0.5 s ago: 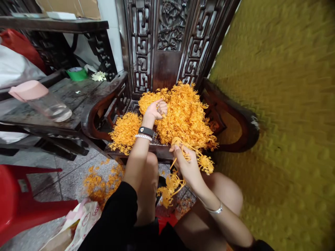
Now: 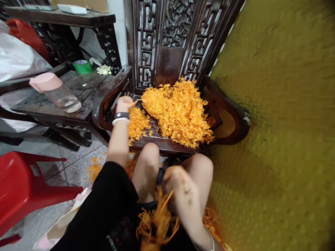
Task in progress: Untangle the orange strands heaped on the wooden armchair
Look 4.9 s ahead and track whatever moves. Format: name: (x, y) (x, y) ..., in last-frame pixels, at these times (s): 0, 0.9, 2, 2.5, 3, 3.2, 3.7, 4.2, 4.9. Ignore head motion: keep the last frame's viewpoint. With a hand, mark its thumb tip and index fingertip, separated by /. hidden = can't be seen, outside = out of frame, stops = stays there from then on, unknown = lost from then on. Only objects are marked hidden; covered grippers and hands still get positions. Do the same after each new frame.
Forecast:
tangled orange plastic flower strand: (157, 223) hidden (152, 190) stops
short orange plastic flower sprig: (163, 199) (162, 158) (150, 148) (154, 144) (168, 142) (164, 129) (163, 141) (200, 141) (145, 140)
left hand: (131, 102)/(133, 95) (109, 81)/(103, 96) (146, 93)/(142, 102) (160, 95)/(153, 98) (132, 77)/(129, 87) (137, 78)/(139, 91) (148, 106)/(151, 116) (149, 151)/(143, 170) (139, 127)/(141, 131)
right hand: (178, 156)/(172, 164) (176, 138)/(170, 143) (152, 128)/(157, 141) (160, 123)/(164, 137) (176, 128)/(171, 137) (169, 125)/(165, 125) (174, 128)/(169, 127) (225, 127)/(235, 126) (163, 156)/(161, 149)

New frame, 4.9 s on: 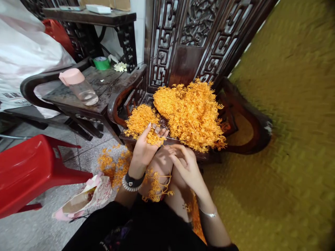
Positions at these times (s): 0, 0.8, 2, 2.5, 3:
short orange plastic flower sprig: (155, 137) (162, 145) (139, 127) (153, 142) (159, 139)
left hand: (151, 124)/(152, 128) (165, 138)/(159, 144) (134, 117)/(137, 121) (151, 131)/(155, 131) (150, 135)/(151, 133)
right hand: (171, 155)/(169, 148) (168, 149)/(168, 158) (198, 178)/(194, 178) (158, 147)/(158, 151) (165, 144)/(165, 144)

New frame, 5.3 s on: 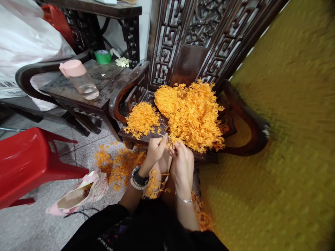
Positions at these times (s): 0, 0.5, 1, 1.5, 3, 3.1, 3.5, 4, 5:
tangled orange plastic flower strand: (154, 185) (154, 185) (154, 185) (154, 185) (154, 185) (154, 185) (154, 185) (154, 185) (173, 169)
short orange plastic flower sprig: (171, 143) (193, 146) (168, 146) (163, 148) (160, 147) (157, 147) (197, 175) hidden hidden
left hand: (170, 136)/(164, 148) (164, 133)/(160, 149) (171, 144)/(169, 152) (161, 139)/(162, 150) (170, 148)/(161, 155) (167, 146)/(160, 157) (145, 125)/(142, 134) (143, 113)/(141, 106) (147, 115)/(145, 112)
right hand: (174, 142)/(175, 148) (197, 141)/(198, 150) unknown

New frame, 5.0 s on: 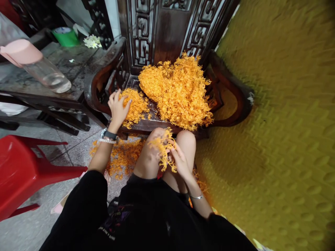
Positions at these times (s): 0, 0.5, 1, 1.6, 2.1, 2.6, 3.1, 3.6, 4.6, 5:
tangled orange plastic flower strand: (165, 149) (201, 137) (206, 140) (188, 137) (170, 140) (166, 144) (160, 140) (192, 142) (185, 130) (182, 124)
left hand: (133, 100)/(131, 98) (176, 134)/(176, 137) unknown
right hand: (171, 147)/(166, 141) (189, 140)/(183, 143) (187, 141)/(184, 146) (178, 138)/(180, 147) (170, 145)/(171, 151) (168, 149)/(168, 157) (164, 140)/(167, 151) (190, 143)/(188, 157) unknown

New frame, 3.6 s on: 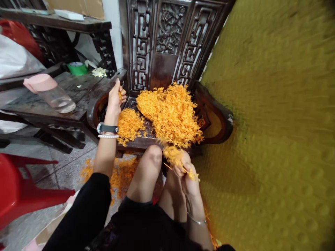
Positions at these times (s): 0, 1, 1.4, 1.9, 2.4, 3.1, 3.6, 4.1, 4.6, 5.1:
tangled orange plastic flower strand: (175, 158) (167, 148) (164, 144) (169, 147) (164, 150) (163, 167) (169, 154) (174, 143) (175, 137) (171, 142)
left hand: (120, 81)/(122, 92) (133, 118)/(133, 117) (135, 116)/(136, 114) (161, 148)/(164, 145) (170, 141)/(165, 144) (152, 122)/(145, 141) (119, 102)/(121, 110) unknown

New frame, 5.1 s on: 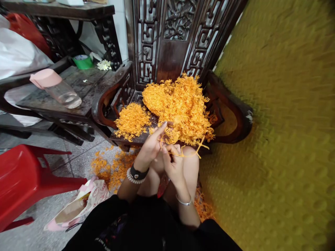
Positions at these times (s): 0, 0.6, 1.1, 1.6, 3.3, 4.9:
tangled orange plastic flower strand: (177, 142) (179, 142) (179, 145) (174, 150) hidden (251, 129)
left hand: (165, 123)/(174, 125) (178, 131)/(182, 134) (175, 127)/(176, 133) (164, 113)/(157, 120) (129, 103)/(136, 104) (143, 149)/(148, 159)
right hand: (164, 148)/(164, 156) (176, 147)/(177, 162) (186, 149)/(182, 164) (168, 148)/(162, 155) unknown

